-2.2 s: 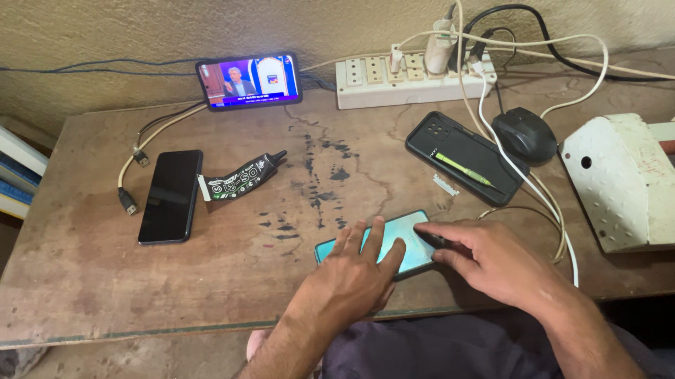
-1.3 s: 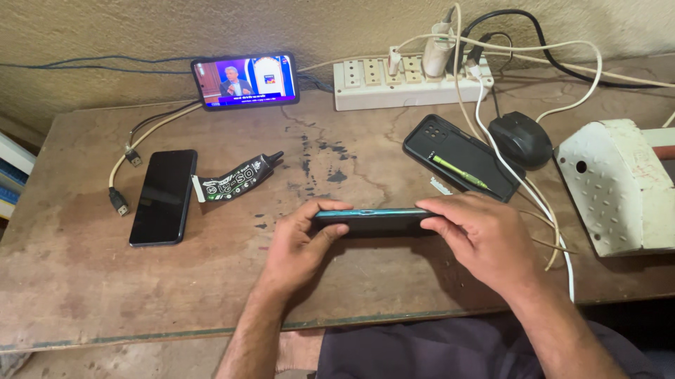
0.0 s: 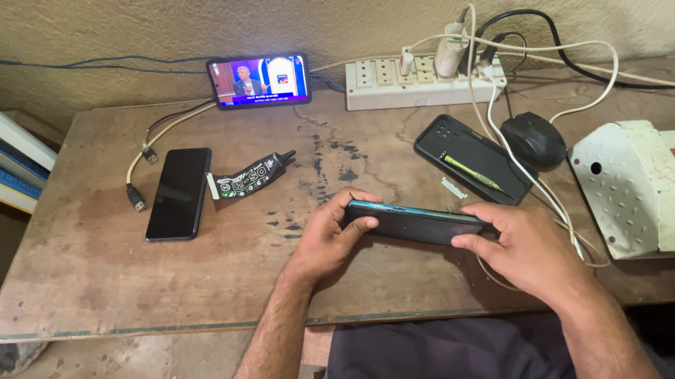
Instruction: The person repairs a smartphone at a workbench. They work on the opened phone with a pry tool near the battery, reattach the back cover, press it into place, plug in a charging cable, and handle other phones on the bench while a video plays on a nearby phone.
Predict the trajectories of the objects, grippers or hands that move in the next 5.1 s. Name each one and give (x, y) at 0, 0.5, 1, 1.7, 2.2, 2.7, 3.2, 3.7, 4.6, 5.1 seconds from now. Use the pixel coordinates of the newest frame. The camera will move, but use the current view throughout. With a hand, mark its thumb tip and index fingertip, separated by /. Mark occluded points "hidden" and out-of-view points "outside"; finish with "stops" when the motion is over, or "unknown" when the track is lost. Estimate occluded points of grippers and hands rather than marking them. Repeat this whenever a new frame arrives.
teal smartphone: (415, 223) (409, 228) (402, 229) (402, 224) (384, 225) (372, 229) (386, 225) (402, 223) (393, 221) (360, 242)
left hand: (375, 222)/(376, 204) (379, 235)/(382, 219) (377, 239)/(383, 224) (364, 217)/(365, 206) (353, 208)/(351, 213) (306, 195)/(342, 215) (332, 204)/(347, 203) (369, 216)/(368, 205) (349, 230)/(339, 183) (367, 250)/(375, 202)
right hand: (451, 240)/(463, 213) (447, 247)/(455, 217) (440, 246)/(436, 222) (434, 241)/(434, 219) (417, 246)/(423, 223) (405, 250)/(408, 228) (413, 242)/(419, 220) (430, 237)/(435, 213) (431, 246)/(431, 230) (396, 260)/(396, 259)

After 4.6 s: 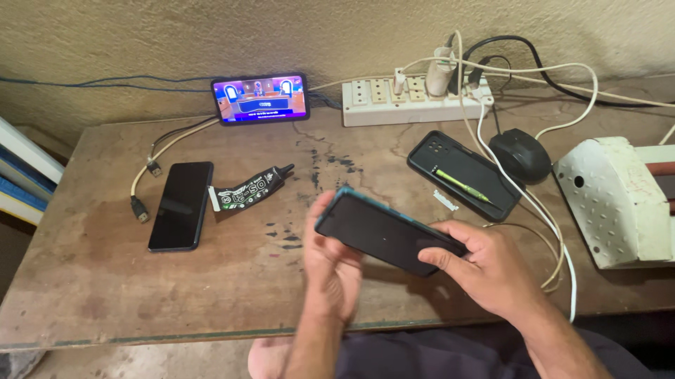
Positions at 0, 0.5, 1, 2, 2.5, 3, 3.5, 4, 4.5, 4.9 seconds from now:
teal smartphone: (388, 233) (357, 253) (331, 252) (338, 252) (344, 256) (343, 257) (357, 250) (358, 251) (362, 256) (364, 259)
left hand: (345, 240)/(336, 196) (363, 261)/(371, 214) (324, 259)/(320, 216) (336, 262)/(336, 213) (348, 285)/(351, 218) (348, 287)/(349, 214) (367, 266)/(332, 219) (385, 276)/(347, 229) (308, 273)/(298, 217) (279, 255)/(306, 243)
right hand: (425, 257)/(425, 241) (392, 271)/(392, 270) (394, 287)/(397, 269) (403, 286)/(397, 304) (404, 274)/(389, 266) (397, 279)/(387, 257) (407, 271)/(412, 250) (402, 278)/(409, 264) (401, 277)/(407, 266) (400, 278)/(409, 260)

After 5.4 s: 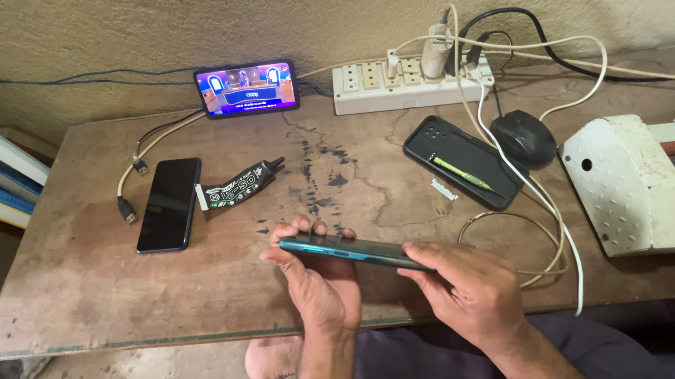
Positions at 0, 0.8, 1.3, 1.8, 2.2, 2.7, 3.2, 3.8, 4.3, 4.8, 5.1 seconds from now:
teal smartphone: (356, 253) (340, 250) (346, 253) (345, 251) (335, 250) (334, 252) (336, 249) (340, 244) (340, 243) (342, 240) (343, 239)
left hand: (264, 257)/(286, 230) (348, 269)/(338, 208) (334, 277)/(351, 198) (340, 281)/(350, 191) (357, 272)/(331, 204) (357, 266)/(329, 210) (360, 260)/(329, 211) (379, 248)/(327, 215) (376, 246)/(325, 215) (391, 244)/(328, 213) (392, 247)/(332, 209)
right hand: (406, 271)/(412, 248) (468, 178)/(465, 158) (463, 187)/(470, 169) (414, 270)/(406, 271) (408, 274)/(409, 253) (397, 302)/(389, 288) (409, 302)/(386, 279) (410, 275)/(418, 256) (409, 272)/(407, 256) (409, 266)/(412, 251) (406, 270)/(407, 253)

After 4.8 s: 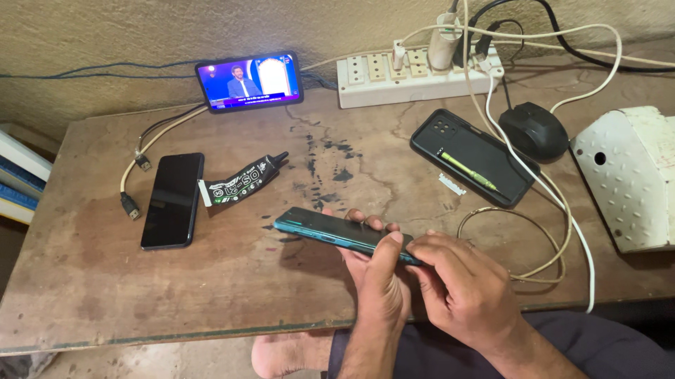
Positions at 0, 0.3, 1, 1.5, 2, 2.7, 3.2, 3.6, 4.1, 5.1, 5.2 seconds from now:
teal smartphone: (347, 236) (348, 234) (347, 235) (347, 244) (348, 248) (360, 253) (360, 249) (360, 256) (352, 256) (381, 267) (381, 267)
left hand: (396, 239)/(332, 208) (398, 243)/(336, 205) (398, 247)/(338, 203) (239, 230)/(288, 229) (265, 219)/(288, 240) (296, 218)/(305, 236) (345, 235)/(311, 219) (346, 255)/(303, 233) (333, 261)/(291, 236) (373, 272)/(338, 226) (375, 266)/(337, 224)
right hand: (415, 261)/(418, 247) (412, 266)/(414, 249) (408, 271)/(410, 263) (404, 275)/(409, 268) (410, 276)/(413, 266) (405, 281)/(384, 254) (420, 275)/(396, 249) (414, 283)/(390, 257) (392, 306)/(380, 262) (387, 238)/(389, 248) (380, 244)/(390, 255)

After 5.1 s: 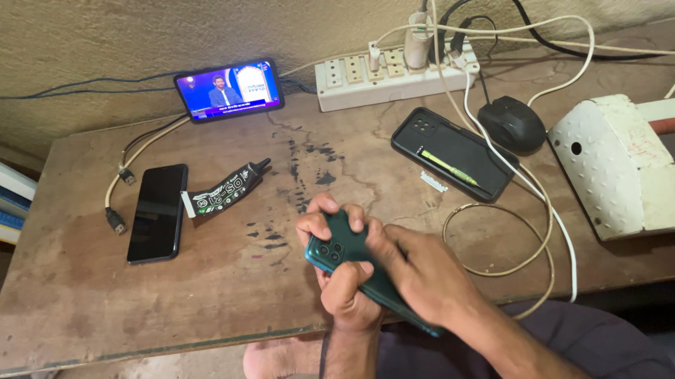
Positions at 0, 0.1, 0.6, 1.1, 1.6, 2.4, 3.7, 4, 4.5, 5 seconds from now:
teal smartphone: (369, 267) (369, 268) (374, 271) (394, 249) (412, 233) (411, 237) (400, 236) (384, 224) (379, 215) (372, 228)
left hand: (360, 274)/(323, 230) (362, 267)/(322, 227) (364, 252)/(323, 221) (367, 208)/(339, 191) (390, 182)/(360, 168) (368, 164)/(364, 170) (353, 167)/(357, 193) (314, 160)/(338, 164) (334, 220)/(330, 181) (347, 228)/(326, 189)
right hand: (374, 238)/(378, 248) (368, 244)/(380, 255) (372, 234)/(367, 256) (380, 215)/(368, 255) (392, 210)/(384, 247) (403, 188)/(389, 251) (396, 258)/(395, 263) (389, 261)/(373, 256) (371, 232)/(353, 212) (392, 198)/(337, 226)

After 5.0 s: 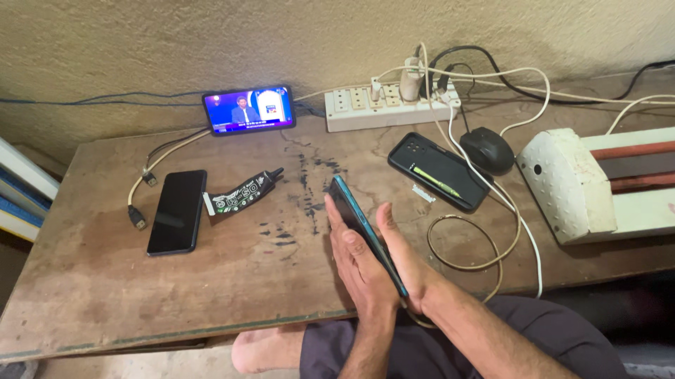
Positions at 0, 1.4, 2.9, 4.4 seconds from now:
teal smartphone: (368, 236) (347, 257) (374, 232) (371, 273)
left hand: (348, 231)/(328, 199) (326, 246)/(324, 227) (319, 252)/(335, 195) (295, 223)/(328, 217)
right hand: (386, 210)/(334, 236) (346, 289)/(359, 238) (355, 286)/(402, 207) (365, 310)/(372, 264)

